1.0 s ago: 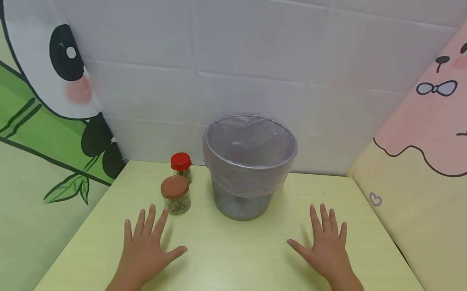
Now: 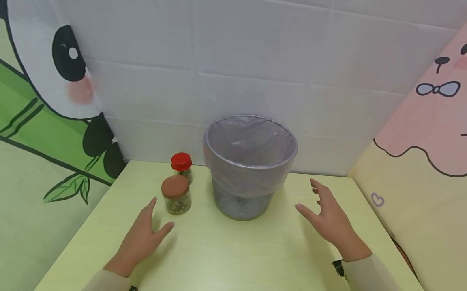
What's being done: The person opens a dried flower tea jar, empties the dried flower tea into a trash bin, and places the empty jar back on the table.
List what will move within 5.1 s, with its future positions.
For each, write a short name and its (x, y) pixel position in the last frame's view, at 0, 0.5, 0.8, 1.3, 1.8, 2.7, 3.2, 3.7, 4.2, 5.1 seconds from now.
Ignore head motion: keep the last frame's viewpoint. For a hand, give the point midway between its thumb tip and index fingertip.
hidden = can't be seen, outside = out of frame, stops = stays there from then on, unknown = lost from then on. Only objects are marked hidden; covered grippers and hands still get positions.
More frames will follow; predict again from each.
clear glass tea jar: (177, 200) (177, 200) (177, 200) (177, 200) (177, 200) (178, 199) (177, 200) (181, 204) (197, 209) (217, 211)
brown round jar lid: (174, 187) (174, 187) (174, 187) (175, 187) (175, 187) (175, 187) (174, 188) (178, 192) (195, 197) (218, 201)
left hand: (159, 208) (159, 199) (162, 196) (166, 192) (170, 189) (171, 188) (170, 189) (175, 192) (192, 200) (215, 204)
right hand: (297, 191) (299, 157) (293, 142) (286, 131) (283, 136) (282, 139) (282, 138) (285, 135) (289, 135) (284, 160)

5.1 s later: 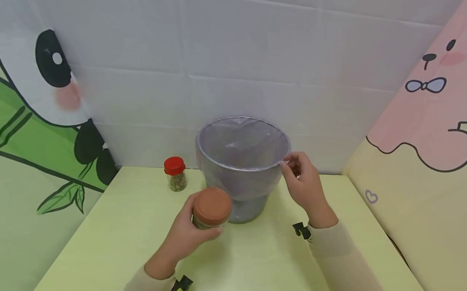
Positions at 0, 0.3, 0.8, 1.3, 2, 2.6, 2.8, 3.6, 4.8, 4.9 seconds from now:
clear glass tea jar: (211, 217) (215, 219) (229, 223) (231, 229) (232, 238) (227, 250) (225, 247) (228, 231) stops
brown round jar lid: (212, 206) (218, 209) (237, 217) (243, 225) (245, 234) (242, 248) (240, 245) (239, 226) stops
left hand: (209, 209) (215, 212) (232, 220) (236, 224) (238, 233) (237, 248) (235, 247) (231, 229) stops
right hand: (277, 162) (267, 178) (242, 198) (226, 217) (228, 227) (224, 243) (222, 241) (226, 215) (225, 215) (223, 218)

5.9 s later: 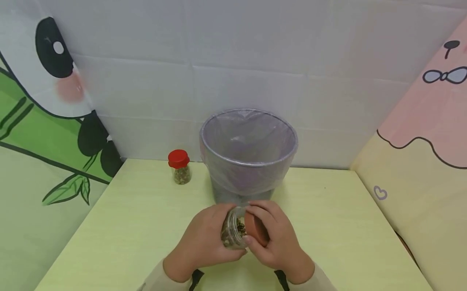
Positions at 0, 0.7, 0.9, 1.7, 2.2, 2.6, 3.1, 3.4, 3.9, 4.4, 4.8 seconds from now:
clear glass tea jar: (233, 228) (232, 221) (232, 221) (236, 224) (237, 225) (242, 232) stops
brown round jar lid: (256, 228) (274, 225) (282, 220) (296, 186) (304, 178) (294, 182) (291, 190) (290, 191) (289, 191) (289, 193) (291, 195)
right hand: (240, 221) (256, 221) (265, 215) (285, 183) (294, 179) (285, 181) (279, 189) (278, 190) (277, 192) (276, 194) (279, 182)

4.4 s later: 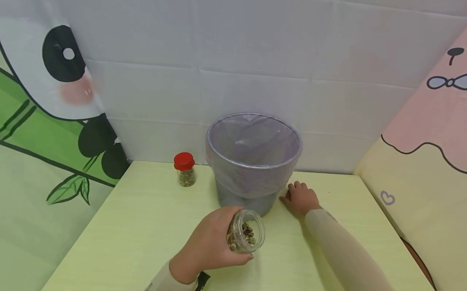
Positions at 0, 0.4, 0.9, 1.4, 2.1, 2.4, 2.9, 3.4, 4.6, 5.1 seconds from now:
clear glass tea jar: (244, 232) (243, 232) (242, 229) (241, 229) (242, 230) (243, 230) (245, 231) (240, 225) (206, 163) (198, 143)
left hand: (242, 232) (241, 231) (239, 229) (240, 229) (240, 229) (241, 230) (243, 231) (239, 225) (208, 163) (199, 142)
right hand: (279, 197) (282, 185) (291, 169) (300, 150) (295, 134) (289, 135) (286, 131) stops

